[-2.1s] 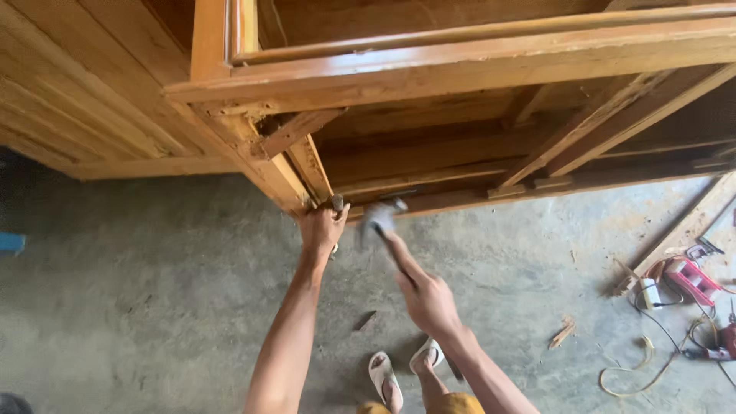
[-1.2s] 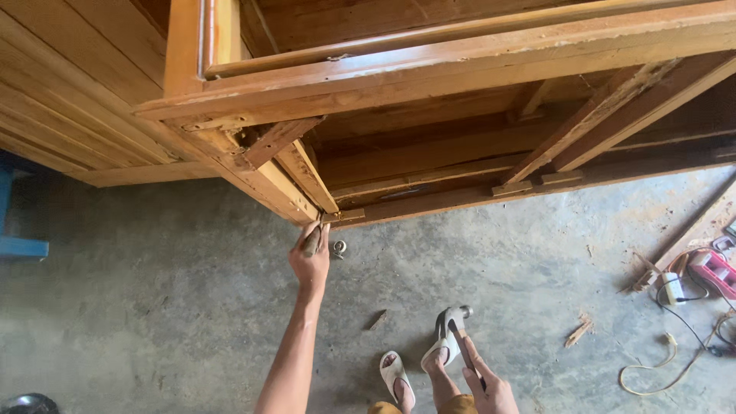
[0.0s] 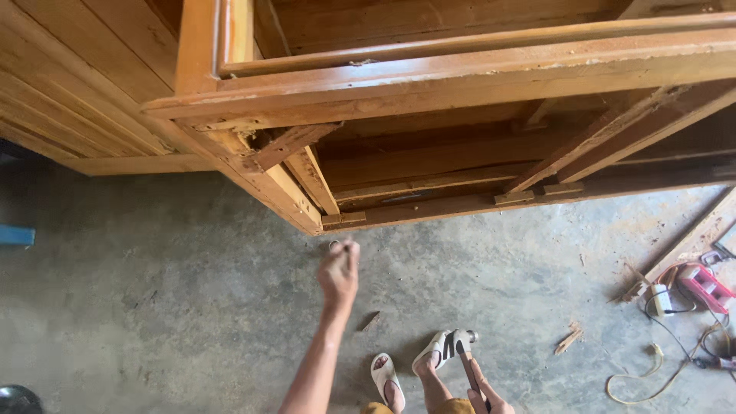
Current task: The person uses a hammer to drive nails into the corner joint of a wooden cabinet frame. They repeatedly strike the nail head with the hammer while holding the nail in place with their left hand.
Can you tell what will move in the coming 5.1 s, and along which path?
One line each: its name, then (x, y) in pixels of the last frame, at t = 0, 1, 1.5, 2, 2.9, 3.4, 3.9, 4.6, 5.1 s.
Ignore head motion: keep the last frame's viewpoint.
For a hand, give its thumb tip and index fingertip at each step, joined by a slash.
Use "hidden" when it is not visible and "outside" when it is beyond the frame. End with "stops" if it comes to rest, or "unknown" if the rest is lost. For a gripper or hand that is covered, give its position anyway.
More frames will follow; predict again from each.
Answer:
claw hammer with wooden handle: (470, 369) (479, 374) (472, 373) (407, 286) (371, 244) (412, 286) (460, 348) (402, 301) (372, 241)
wooden-handled chisel: (343, 263) (319, 212) (320, 210) (325, 206) (326, 215) (326, 220) (312, 228) (325, 210) (326, 220)
left hand: (352, 246)/(352, 242) (339, 213)/(328, 212) (338, 210)/(329, 211) (340, 206)/(327, 222) (337, 207)/(327, 213) (340, 221)/(332, 219) (328, 223)/(321, 220) (341, 213)/(327, 225) (343, 209)/(335, 220)
right hand: (472, 389)/(473, 363) (481, 392)/(483, 366) (474, 394)/(476, 366) (410, 302)/(399, 259) (367, 259)/(354, 228) (414, 308)/(410, 268) (460, 368)/(462, 340) (403, 318)/(396, 277) (367, 258)/(358, 224)

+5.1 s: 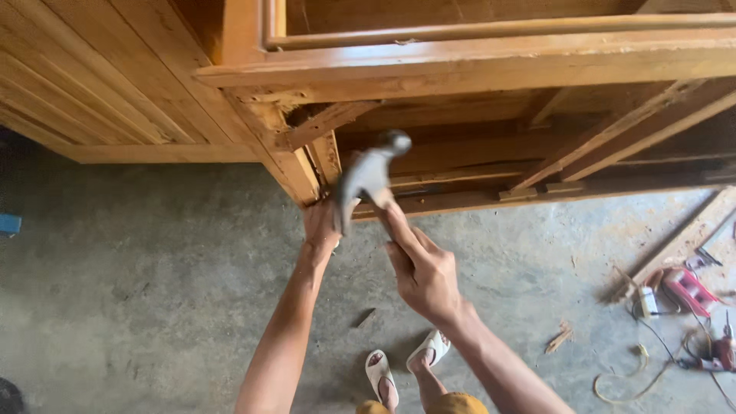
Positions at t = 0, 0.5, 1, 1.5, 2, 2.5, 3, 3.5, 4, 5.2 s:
claw hammer with wooden handle: (397, 225) (384, 231) (453, 327) (486, 351) (476, 344) (426, 221) (444, 211) (448, 236) (508, 344) (485, 328)
wooden-handled chisel: (337, 212) (338, 222) (340, 233) (338, 212) (365, 187) (364, 192) (366, 192) (374, 188) (316, 248) (322, 216)
left hand: (354, 201)/(345, 212) (353, 206)/(343, 196) (351, 228)/(347, 227) (354, 209)/(347, 208) (376, 195)/(356, 204) (377, 194)/(366, 193) (379, 197)/(369, 190) (379, 195)/(368, 196) (326, 242)/(320, 237) (340, 214)/(335, 210)
right hand: (390, 243)/(385, 208) (384, 247)/(372, 212) (457, 347)/(450, 310) (486, 373)/(487, 345) (475, 360)/(476, 328) (417, 230)/(418, 195) (436, 221)/(436, 183) (446, 249)/(449, 211) (507, 364)/(512, 334) (487, 348)/(489, 318)

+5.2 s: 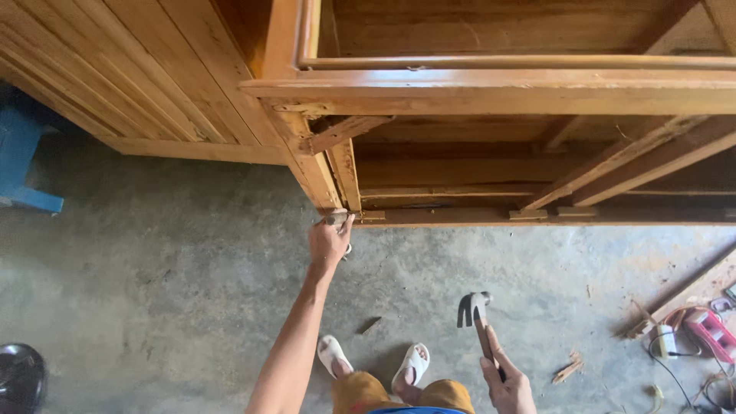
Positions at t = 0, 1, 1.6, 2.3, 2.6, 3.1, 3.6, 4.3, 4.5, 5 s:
claw hammer with wooden handle: (485, 339) (465, 342) (418, 304) (361, 246) (359, 253) (421, 350) (446, 381) (430, 383) stops
wooden-handled chisel: (336, 219) (336, 216) (346, 210) (339, 225) (336, 232) (331, 244) (327, 225) (327, 224) (329, 225) (331, 220)
left hand: (353, 217)/(348, 213) (352, 216)/(349, 214) (361, 217)/(345, 225) (361, 215)/(349, 226) (358, 221)/(357, 220) (339, 243)/(338, 237) (338, 221)/(337, 218) (337, 223)/(338, 220) (340, 221)/(341, 226) (343, 216)/(345, 213)
right hand: (486, 359)/(490, 330) (463, 360)/(468, 330) (425, 326)/(416, 281) (362, 263)/(353, 233) (362, 268)/(354, 236) (414, 367)/(424, 335) (436, 400)/(453, 373) (422, 403)/(436, 373) stops

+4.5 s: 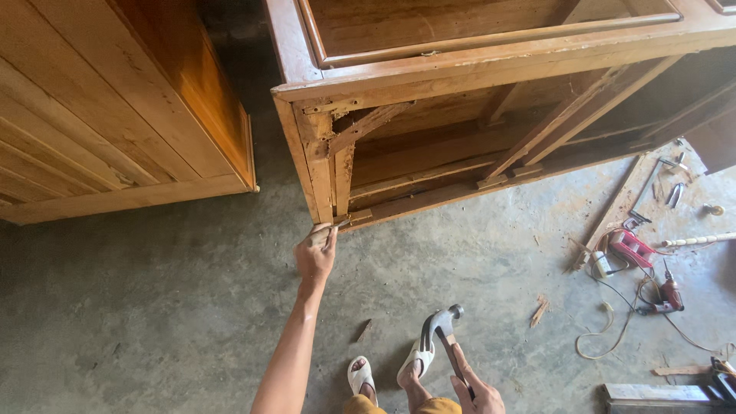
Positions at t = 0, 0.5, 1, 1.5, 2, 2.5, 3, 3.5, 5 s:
claw hammer with wooden handle: (455, 356) (457, 359) (475, 351) (489, 332) (481, 333) (479, 323) (448, 286) (438, 275) (431, 291)
wooden-handled chisel: (323, 235) (326, 229) (334, 219) (334, 217) (332, 214) (332, 210) (334, 213) stops
left hand: (334, 228)/(335, 233) (337, 222)/(337, 219) (348, 220)/(342, 212) (344, 220)/(338, 214) (343, 217)/(339, 212) (346, 213)/(332, 223) (347, 216)/(340, 211) (349, 214)/(336, 223) (350, 216)/(339, 221)
right hand: (455, 378)/(458, 346) (457, 382)/(460, 350) (473, 370)/(475, 339) (490, 349)/(489, 321) (484, 350)/(481, 321) (481, 338)/(476, 306) (453, 307)/(448, 272) (442, 295)/(437, 258) (432, 311)/(428, 274)

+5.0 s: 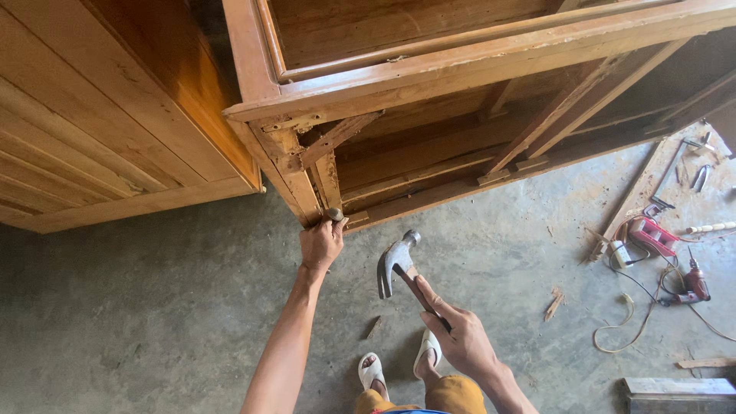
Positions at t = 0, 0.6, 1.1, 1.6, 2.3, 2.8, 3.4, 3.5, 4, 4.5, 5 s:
claw hammer with wooden handle: (424, 297) (423, 299) (388, 258) (383, 247) (385, 251) (464, 311) (493, 324) (490, 324) (448, 238) (449, 227) (441, 223)
wooden-handled chisel: (333, 216) (334, 216) hidden hidden hidden (338, 251) (344, 216) (343, 212) (375, 200) (380, 194) (373, 199)
left hand: (346, 218)/(335, 224) (345, 221)/(336, 227) (343, 221)/(337, 221) (343, 217)/(339, 232) (348, 218)/(339, 233) (346, 247)/(345, 241) (357, 216)/(347, 221) (357, 215)/(348, 224) (381, 204)/(368, 204) (387, 198)/(373, 202) (382, 201)/(372, 201)
right hand: (426, 318)/(421, 279) (427, 321)/(421, 283) (389, 273)/(377, 239) (383, 262)/(372, 230) (384, 267)/(373, 237) (464, 331)/(458, 293) (493, 343)/(493, 312) (490, 343)/(489, 312) (446, 252)/(449, 216) (437, 232)/(437, 208) (435, 227)/(431, 194)

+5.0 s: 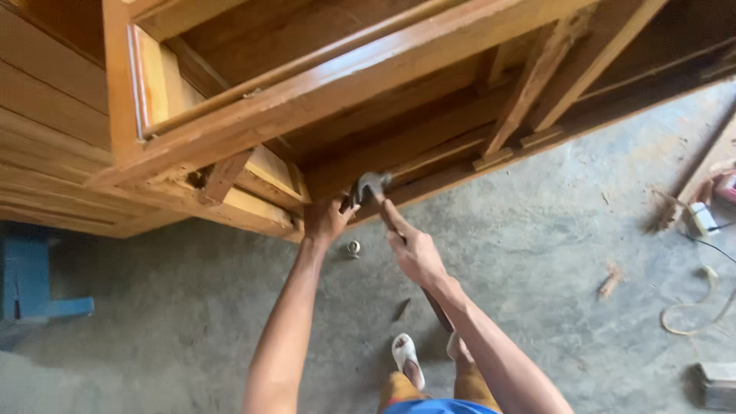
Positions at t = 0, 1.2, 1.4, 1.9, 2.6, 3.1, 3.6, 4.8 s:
claw hammer with wooden handle: (398, 230) (488, 343) (481, 339) (464, 328) (374, 239) (368, 227) (384, 225) (524, 359)
wooden-handled chisel: (348, 201) (335, 196) (336, 197) (336, 199) (339, 203) (338, 204) (338, 205) (298, 239)
left hand: (357, 203)/(349, 203) (349, 203)/(334, 210) (348, 202)/(336, 204) (348, 203)/(336, 206) (346, 204)/(341, 203) (349, 205)/(343, 208) (348, 206)/(341, 203) (310, 235)/(308, 240)
right hand: (392, 234)/(386, 200) (487, 360)/(489, 330) (481, 358)/(483, 328) (465, 344)/(464, 312) (375, 252)/(370, 220) (370, 240)/(360, 207) (383, 234)/(378, 197) (439, 337)/(449, 397)

